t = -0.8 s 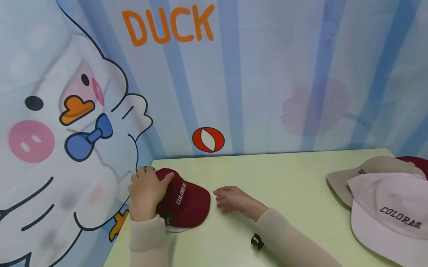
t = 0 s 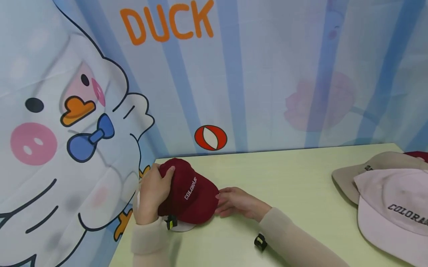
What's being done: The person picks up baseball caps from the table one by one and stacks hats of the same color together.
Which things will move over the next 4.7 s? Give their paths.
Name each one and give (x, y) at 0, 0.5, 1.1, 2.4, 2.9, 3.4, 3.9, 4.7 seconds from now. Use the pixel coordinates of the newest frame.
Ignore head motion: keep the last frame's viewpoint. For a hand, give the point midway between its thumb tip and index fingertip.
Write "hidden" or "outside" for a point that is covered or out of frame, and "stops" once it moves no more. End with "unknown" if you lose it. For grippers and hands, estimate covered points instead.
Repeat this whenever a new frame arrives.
dark red baseball cap: (187, 192) (204, 183) (229, 189) (230, 180) (227, 176) (226, 174) (227, 172) (222, 171)
left hand: (172, 165) (197, 149) (226, 154) (217, 149) (214, 146) (213, 146) (214, 145) (210, 148)
right hand: (217, 190) (228, 183) (236, 149) (239, 147) (233, 148) (232, 154) (230, 159) (231, 157)

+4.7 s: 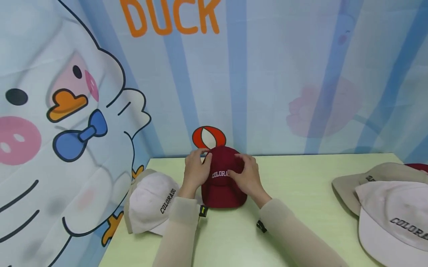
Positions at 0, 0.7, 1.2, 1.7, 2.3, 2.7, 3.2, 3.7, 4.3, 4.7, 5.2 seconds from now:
dark red baseball cap: (223, 176) (215, 181) stops
pale pink baseball cap: (154, 202) (170, 205) (167, 204) (168, 204) (172, 197) (190, 200) (221, 205) (235, 210) (250, 201) (262, 197) (270, 190)
left hand: (209, 150) (161, 169) (148, 181) (151, 175) (164, 160) (187, 161) (221, 167) (233, 169) (234, 162) (239, 160) (251, 152)
right hand: (230, 161) (199, 191) (196, 202) (197, 199) (201, 195) (211, 177) (225, 161) (237, 170) (255, 163) (268, 160) (278, 155)

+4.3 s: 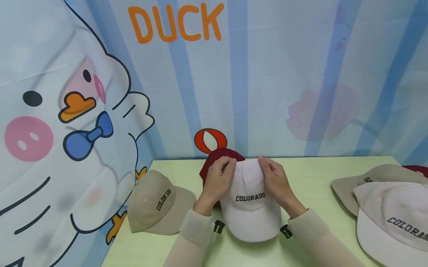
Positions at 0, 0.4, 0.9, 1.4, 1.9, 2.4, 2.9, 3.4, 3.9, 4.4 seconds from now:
pale pink baseball cap: (251, 199) (262, 195) (270, 189) (275, 183) (277, 178) (277, 176) stops
left hand: (235, 161) (240, 160) (251, 153) (255, 150) (259, 147) (261, 148) (258, 149) (257, 150) (244, 153) (225, 158)
right hand: (255, 162) (267, 160) (277, 155) (280, 151) (283, 148) (283, 148) (285, 147) (281, 146) (258, 151) (235, 160)

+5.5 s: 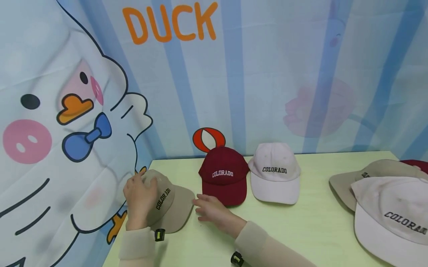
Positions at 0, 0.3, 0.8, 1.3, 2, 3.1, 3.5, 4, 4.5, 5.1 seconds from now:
beige baseball cap: (163, 202) (162, 201) (163, 202) (166, 197) (197, 197) (250, 221) (253, 225) (252, 225) (251, 225) (243, 221)
left hand: (153, 172) (145, 179) (141, 179) (148, 164) (186, 160) (249, 181) (254, 186) (253, 187) (253, 183) (261, 181)
right hand: (196, 193) (194, 196) (195, 196) (199, 193) (230, 175) (259, 181) (259, 184) (263, 187) (264, 186) (274, 185)

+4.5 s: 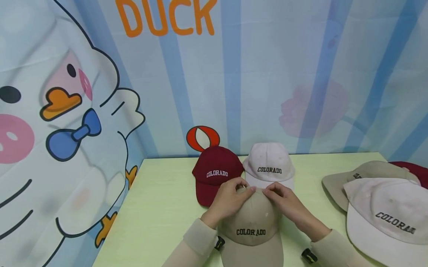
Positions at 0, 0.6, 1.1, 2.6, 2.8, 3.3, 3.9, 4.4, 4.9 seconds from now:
pale pink baseball cap: (388, 220) (388, 220) (388, 220) (391, 220) (390, 223) (390, 223) (383, 220) (361, 207) (327, 186)
left hand: (249, 184) (257, 182) (286, 189) unknown
right hand: (259, 187) (269, 186) (295, 183) (412, 184) (408, 186) (398, 184) (385, 178) (359, 162) (324, 145)

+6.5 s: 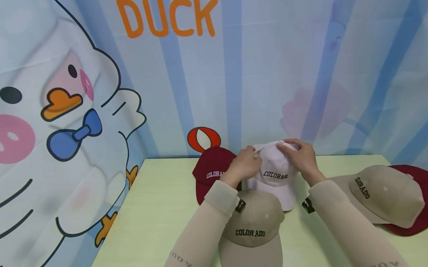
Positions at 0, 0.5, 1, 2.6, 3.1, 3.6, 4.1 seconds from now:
beige baseball cap: (379, 194) (379, 194) (379, 194) (379, 194) (363, 194) (362, 186) (352, 181)
left hand: (253, 151) (262, 153) (271, 158) (322, 194) (327, 196) stops
right hand: (275, 142) (269, 146) (275, 144) (394, 173) (395, 173) (399, 163) (394, 156)

